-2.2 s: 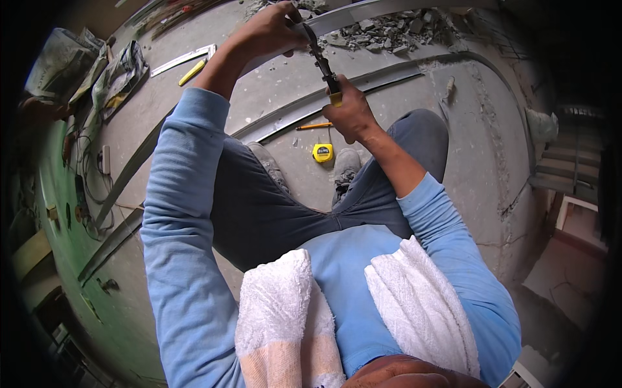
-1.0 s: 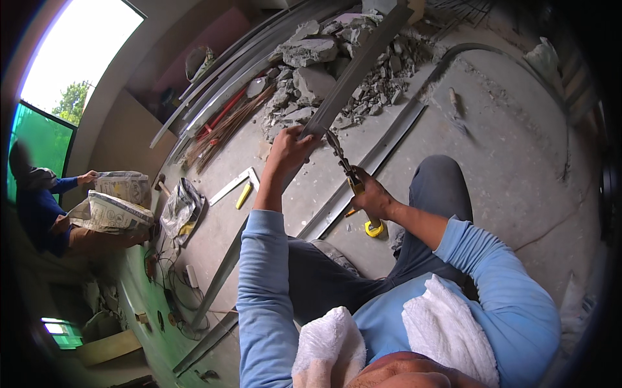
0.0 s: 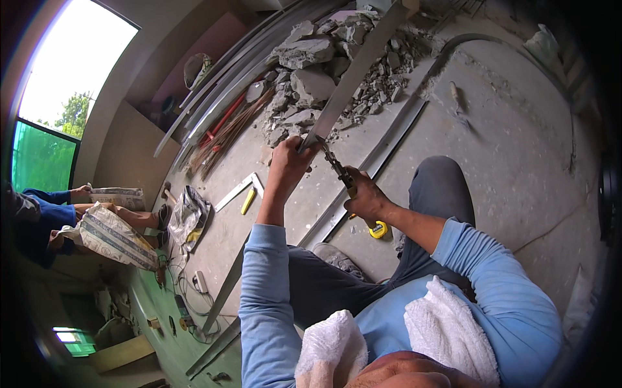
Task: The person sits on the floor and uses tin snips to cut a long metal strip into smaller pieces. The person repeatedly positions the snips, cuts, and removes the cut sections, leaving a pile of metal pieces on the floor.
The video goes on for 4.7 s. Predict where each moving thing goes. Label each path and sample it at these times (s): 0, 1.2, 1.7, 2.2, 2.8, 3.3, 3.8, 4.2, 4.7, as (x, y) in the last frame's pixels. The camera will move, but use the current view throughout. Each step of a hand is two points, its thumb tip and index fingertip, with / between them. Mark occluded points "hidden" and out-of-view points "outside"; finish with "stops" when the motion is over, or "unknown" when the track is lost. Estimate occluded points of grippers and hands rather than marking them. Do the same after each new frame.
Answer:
yellow-handled tin snips: (342, 173) (348, 171) (352, 170) (350, 169) (342, 182) (337, 189) (340, 185) stops
long gray metal strip: (310, 142) (319, 141) (319, 142) (318, 140) (289, 160) (296, 152) (298, 145) (305, 147) (307, 149)
left hand: (317, 146)/(308, 154) (327, 149)/(318, 158) (329, 145)/(320, 152) (331, 145)/(319, 149) (297, 171)/(289, 169) (300, 161)/(293, 157) (307, 153)/(297, 153) (311, 156)/(300, 152) (315, 159)/(302, 156)
right hand: (349, 202)/(345, 167) (356, 202)/(351, 170) (355, 198)/(355, 181) (351, 199)/(353, 182) (342, 203)/(340, 191) (344, 219)/(339, 189) (344, 216)/(342, 185) (345, 214)/(343, 179) (343, 211)/(342, 176)

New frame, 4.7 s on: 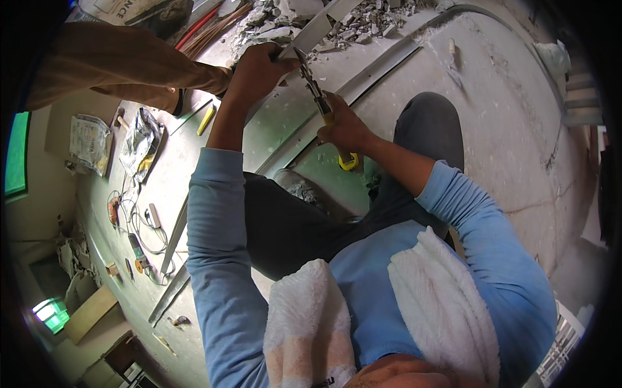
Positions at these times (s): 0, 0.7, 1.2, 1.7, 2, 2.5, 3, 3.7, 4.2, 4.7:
yellow-handled tin snips: (320, 101) (323, 97) (324, 91) (324, 83) (315, 92) (369, 46) (375, 51) (393, 55) (358, 54) (341, 99)
long gray metal strip: (290, 53) (295, 55) (297, 49) (268, 76) (266, 65) (294, 63) (303, 74) (289, 71) (287, 65) (282, 55)
left hand: (298, 65)/(281, 62) (304, 64)/(291, 60) (307, 57)/(292, 53) (278, 84)/(264, 81) (267, 73)/(264, 86) (285, 79)/(278, 101) (302, 82)/(292, 100) (293, 77)/(286, 91) (289, 76)/(282, 79) (293, 61)/(274, 70)
right hand: (319, 131)/(322, 93) (325, 128)/(326, 97) (325, 123)/(327, 105) (323, 115)/(324, 96) (322, 120)/(302, 104) (354, 52)/(353, 39) (355, 50)/(365, 43) (369, 54)/(378, 50) (334, 58)/(345, 55) (348, 134)/(343, 107)

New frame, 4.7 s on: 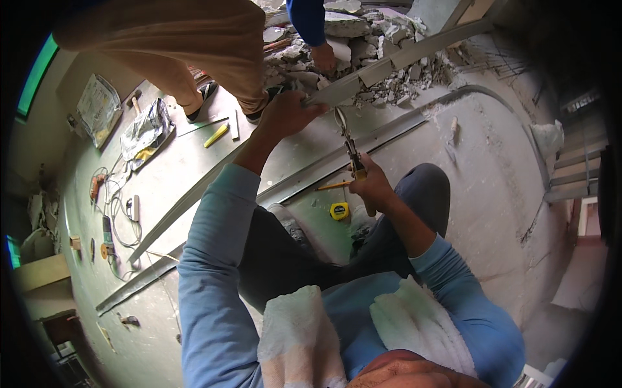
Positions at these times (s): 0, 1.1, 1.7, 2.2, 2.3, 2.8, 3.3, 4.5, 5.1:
yellow-handled tin snips: (353, 153) (358, 145) (360, 143) (361, 143) (360, 143) (355, 152) (345, 156) (346, 148) (350, 143)
long gray metal strip: (317, 100) (326, 105) (326, 105) (323, 108) (315, 113) (312, 103) (328, 100) (332, 105) (314, 113)
left hand: (325, 109)/(304, 111) (336, 115)/(312, 112) (337, 115)/(312, 113) (330, 119)/(308, 116) (319, 127)/(305, 125) (318, 115)/(300, 122) (337, 109)/(306, 113) (343, 114)/(316, 114) (324, 130)/(305, 124)
right hand: (351, 185)/(352, 161) (359, 172)/(357, 143) (362, 171)/(361, 151) (362, 169)/(362, 155) (361, 169)/(362, 156) (353, 183)/(348, 156) (338, 184)/(340, 161) (340, 176)/(348, 151) (342, 169)/(347, 153)

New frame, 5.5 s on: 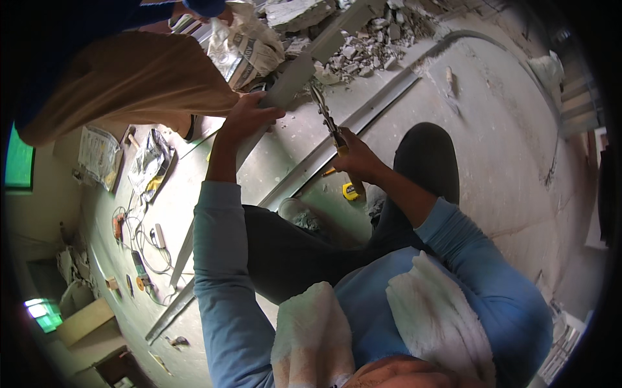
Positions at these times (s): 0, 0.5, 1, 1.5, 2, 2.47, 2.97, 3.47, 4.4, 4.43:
yellow-handled tin snips: (334, 131) (345, 131) (344, 129) (345, 130) (345, 127) (346, 129) (346, 132) stops
long gray metal strip: (277, 97) (289, 94) (294, 92) (299, 96) (303, 100) stops
left hand: (285, 108)/(280, 111) (303, 102)/(282, 111) (306, 100)/(285, 109) (313, 105)/(292, 112) (316, 106)/(294, 112) stops
right hand: (334, 161)/(337, 134) (354, 163)/(346, 137) (355, 162)/(348, 135) (355, 161)/(345, 127) (355, 160)/(352, 134) (356, 160)/(355, 139) (358, 165)/(352, 148) (354, 163)/(351, 139) (355, 164)/(356, 145) (356, 164)/(355, 145)

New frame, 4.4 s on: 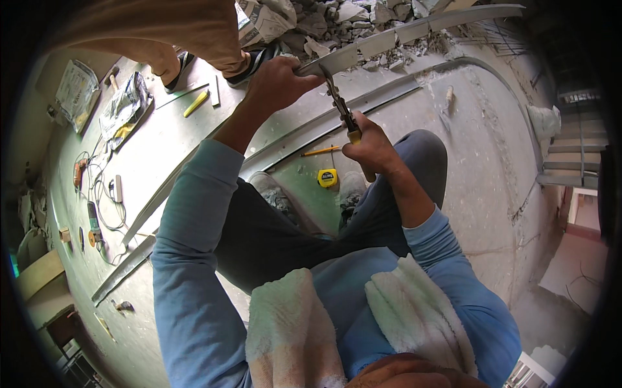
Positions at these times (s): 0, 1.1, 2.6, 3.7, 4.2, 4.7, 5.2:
yellow-handled tin snips: (346, 114) (344, 111) (334, 116) (334, 118) (340, 112) (340, 110) (340, 105)
long gray metal strip: (308, 70) (307, 67) (321, 56) (329, 66) (331, 61) (328, 59) (315, 62)
left hand: (322, 81)/(296, 80) (325, 78)/(292, 78) (325, 65)/(301, 63) (333, 76)/(311, 72) (337, 72)/(314, 69) (331, 69)/(310, 69) (317, 70)/(305, 79)
right hand: (346, 147)/(350, 128) (342, 140)/(343, 122) (326, 147)/(330, 124) (322, 145)/(334, 115) (327, 142)/(337, 119) (328, 135)/(338, 122) (328, 126)/(339, 112)

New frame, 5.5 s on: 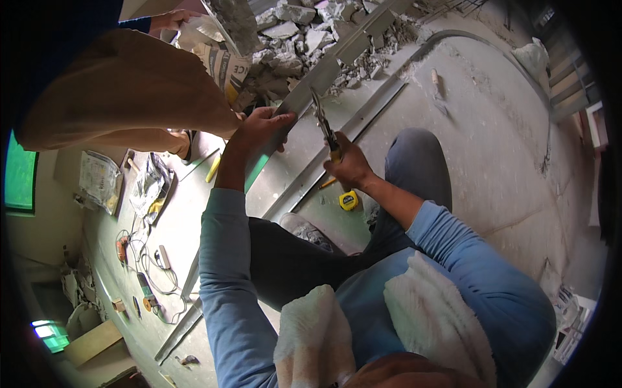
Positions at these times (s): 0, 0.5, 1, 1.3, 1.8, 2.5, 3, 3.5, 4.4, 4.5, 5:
yellow-handled tin snips: (329, 136) (364, 103) (344, 101) (340, 104) (349, 91) (331, 150) (322, 146) stops
long gray metal strip: (290, 109) (291, 105) (297, 111) (289, 106) (285, 120) (279, 118) (279, 121) (281, 123) stops
left hand: (294, 112)/(289, 124) (295, 115)/(288, 127) (299, 123)/(293, 136) (291, 118)/(286, 127) (289, 133)/(286, 126) (287, 128)/(280, 126) (289, 129)/(282, 129) (292, 131)/(284, 131) stops
right hand: (326, 163)/(331, 141) (346, 108)/(349, 95) (332, 99)/(330, 98) (333, 104)/(329, 96) (335, 103)/(340, 99) (342, 180)/(336, 156) (334, 175)/(327, 150) (332, 174)/(327, 145) (334, 174)/(334, 154) stops

